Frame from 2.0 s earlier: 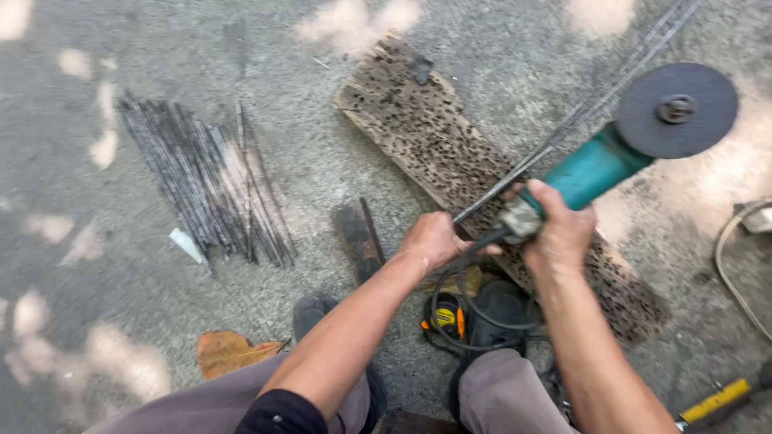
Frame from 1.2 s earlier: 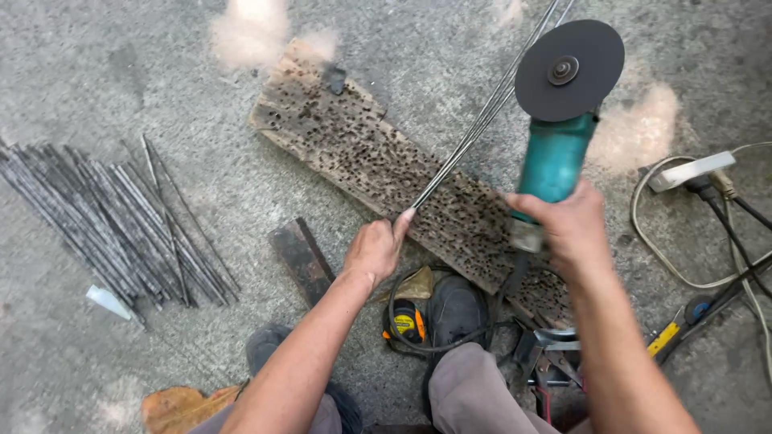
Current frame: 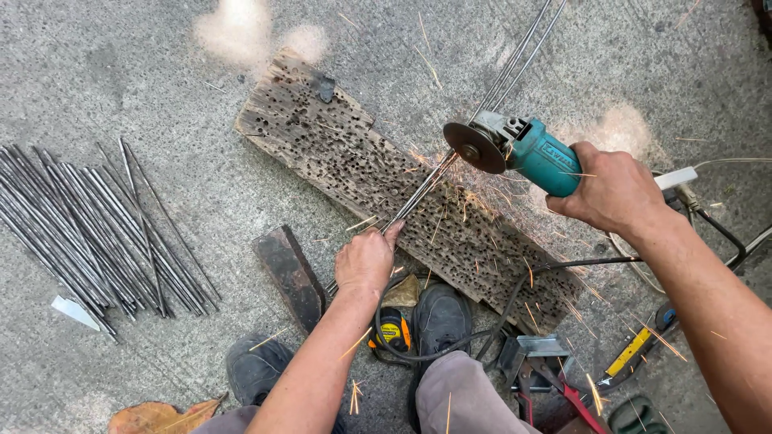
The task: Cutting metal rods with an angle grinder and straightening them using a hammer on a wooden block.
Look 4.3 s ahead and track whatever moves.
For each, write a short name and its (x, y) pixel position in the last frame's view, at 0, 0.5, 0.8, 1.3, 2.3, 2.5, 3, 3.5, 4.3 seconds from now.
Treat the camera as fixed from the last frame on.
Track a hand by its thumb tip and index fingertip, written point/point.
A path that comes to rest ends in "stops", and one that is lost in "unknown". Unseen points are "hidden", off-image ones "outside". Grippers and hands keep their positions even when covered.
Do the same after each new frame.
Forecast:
teal angle grinder: (525, 149) (530, 157) (534, 157) (535, 159) (533, 149) (539, 156) (540, 153) (541, 151) (576, 170)
bunch of long metal rods: (485, 111) (490, 111) (493, 110) (494, 107) (492, 104) (494, 106) (499, 105) (506, 102) (523, 88)
left hand: (399, 224)/(380, 259) (401, 224)/(383, 256) (403, 223)/(382, 253) (403, 224)/(382, 254) (405, 223)/(383, 253) (405, 223)/(387, 253) (408, 223)/(388, 253) (409, 223)/(389, 251) (414, 219)/(398, 248)
right hand: (563, 203)/(580, 168) (564, 210)/(584, 179) (566, 212)/(585, 182) (570, 213)/(584, 182) (571, 206)/(583, 168) (573, 213)/(589, 175) (576, 210)/(591, 172) (581, 213)/(593, 173) (584, 230)/(606, 209)

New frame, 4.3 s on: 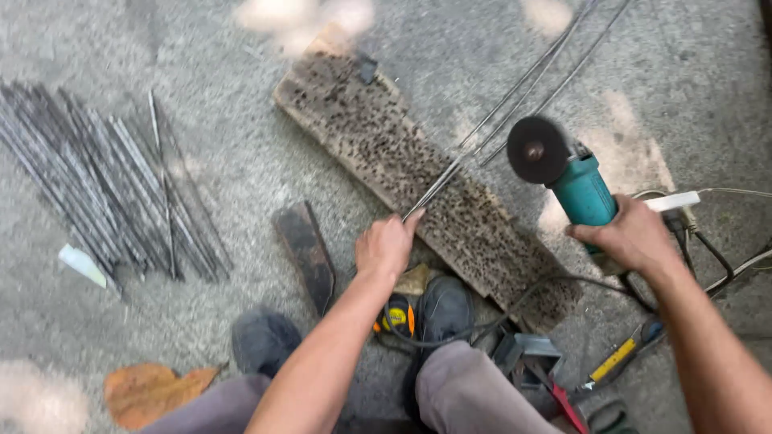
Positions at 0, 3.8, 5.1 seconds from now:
teal angle grinder: (572, 181) (600, 415) (633, 419)
bunch of short metal rods: (428, 195) hidden (246, 182)
red-handled clamp with metal frame: (533, 368) (533, 368) (553, 334)
left hand: (418, 213)/(398, 240) (263, 156)/(271, 140) (255, 150)/(260, 184)
right hand: (575, 237)/(595, 220) (563, 415)/outside (505, 338)/(582, 320)

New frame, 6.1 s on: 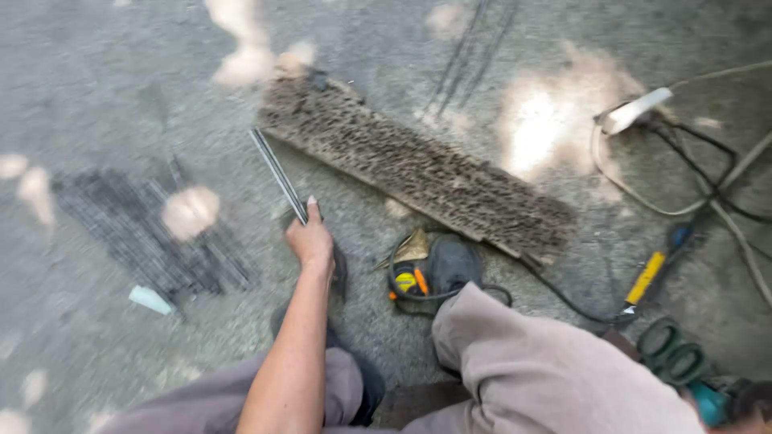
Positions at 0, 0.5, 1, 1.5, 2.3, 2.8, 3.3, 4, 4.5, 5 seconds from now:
pitted wooden plank: (410, 166) (410, 166) (410, 166) (410, 166) (410, 166) (410, 166) (410, 166) (383, 119) (383, 131) (389, 137)
bunch of long metal rods: (470, 58) outside (514, 9) (610, 235) outside hidden hidden hidden hidden hidden
bunch of short metal rods: (283, 183) (323, 188) (315, 177) (334, 126) hidden hidden hidden (345, 119) (341, 48) (331, 41)
left hand: (315, 204)/(321, 221) (343, 215)/(342, 238) (338, 204)/(340, 228) (362, 168)/(363, 184) unknown

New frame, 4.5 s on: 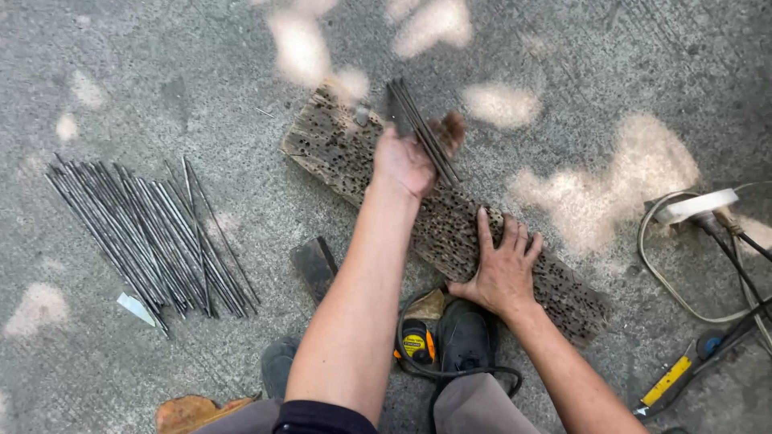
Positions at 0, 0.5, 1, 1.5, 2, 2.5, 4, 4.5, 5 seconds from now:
pitted wooden plank: (444, 217) (447, 220) (458, 167) (474, 166) stops
bunch of short metal rods: (423, 133) (415, 127) (320, 116) (327, 229) (340, 217) (393, 210) hidden hidden hidden
dark steel block: (315, 265) (315, 265) (315, 265) (315, 265) (405, 310) (472, 259) outside stops
left hand: (393, 122)/(430, 121) (389, 106)/(423, 109) (321, 154)/(316, 170) (363, 279)/(332, 287) (352, 262)/(338, 278) (384, 257)/(370, 276) unknown
right hand: (446, 289)/(485, 210) (448, 291)/(485, 213) (485, 236)/(480, 152) (402, 322)/(412, 293) (384, 312)/(390, 267) (484, 286)/(495, 253) unknown

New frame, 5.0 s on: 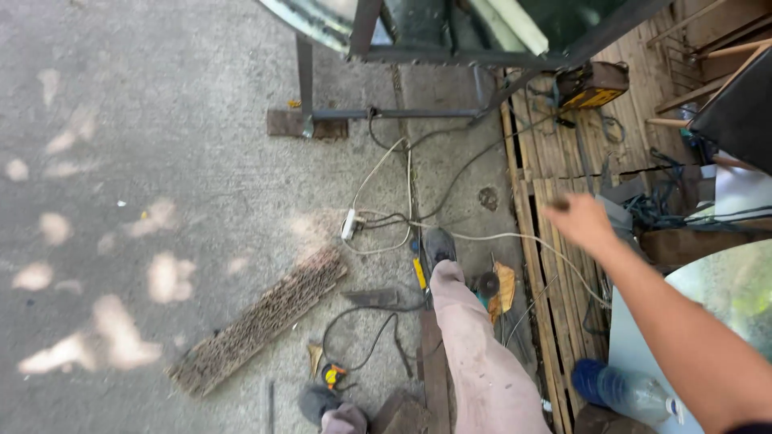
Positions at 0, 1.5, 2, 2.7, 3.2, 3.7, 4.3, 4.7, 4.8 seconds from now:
pitted wooden plank: (259, 319) (259, 319) (259, 319) (252, 302) stops
bunch of short metal rods: (270, 407) (291, 340) (186, 408) (174, 356) (264, 338) hidden hidden hidden hidden
steel hammer: hidden hidden (349, 281) (311, 229) (301, 282) (297, 297) stops
single short metal rod: hidden hidden hidden hidden hidden (235, 341) (218, 333) (249, 314) (250, 315)
left hand: (329, 374)/(324, 389) (296, 390)/(292, 398) (201, 422)/outside (190, 366)/(195, 378) (257, 367)/(253, 363) (244, 338)/(253, 329) (207, 332)/(233, 317) (273, 342)/(279, 341) (271, 341)/(277, 344)
right hand: (540, 212)/(556, 208) (513, 269)/(524, 271) (374, 289)/(381, 282) (315, 243)/(324, 228) (307, 300)/(314, 293) (295, 304)/(301, 304) stops

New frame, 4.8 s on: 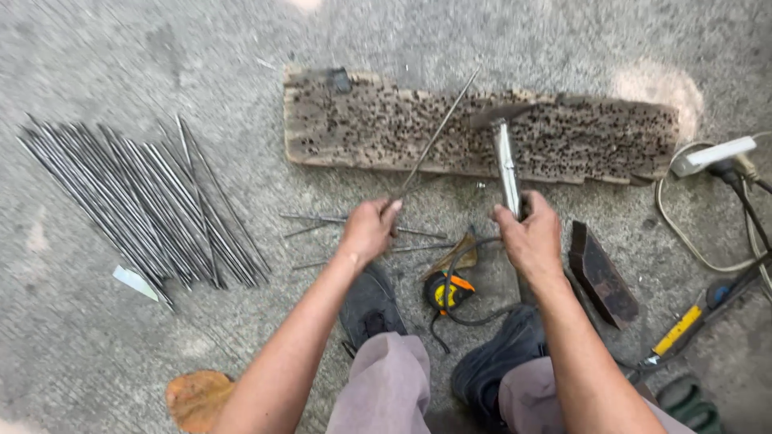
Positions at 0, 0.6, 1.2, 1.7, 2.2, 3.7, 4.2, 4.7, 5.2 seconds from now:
steel hammer: (509, 183) (490, 173) (478, 181) (485, 186) (546, 205) (548, 215) (547, 213) (553, 213) (548, 207)
single short metal rod: (434, 140) (451, 133) (448, 131) (434, 146) (450, 90) (262, 105) stops
single short metal rod: (344, 222) (344, 222) (344, 222) (344, 222) (344, 222) (413, 200) (406, 119) (440, 57) (435, 144)
left hand: (401, 206)/(399, 217) (395, 182)/(393, 182) (385, 177)/(385, 184) (399, 184)/(392, 188) (445, 100)/(472, 109) (358, 222)/(363, 217) (380, 160)/(390, 167) (434, 92)/(456, 94) (394, 187)/(396, 188)
right hand: (500, 207)/(510, 204) (492, 197)/(500, 203) (482, 213)/(497, 214) (484, 213)/(500, 217) (529, 214)/(534, 229) (530, 222)/(535, 232) (531, 221)/(532, 233) (534, 223)/(535, 235) (529, 214)/(539, 228)

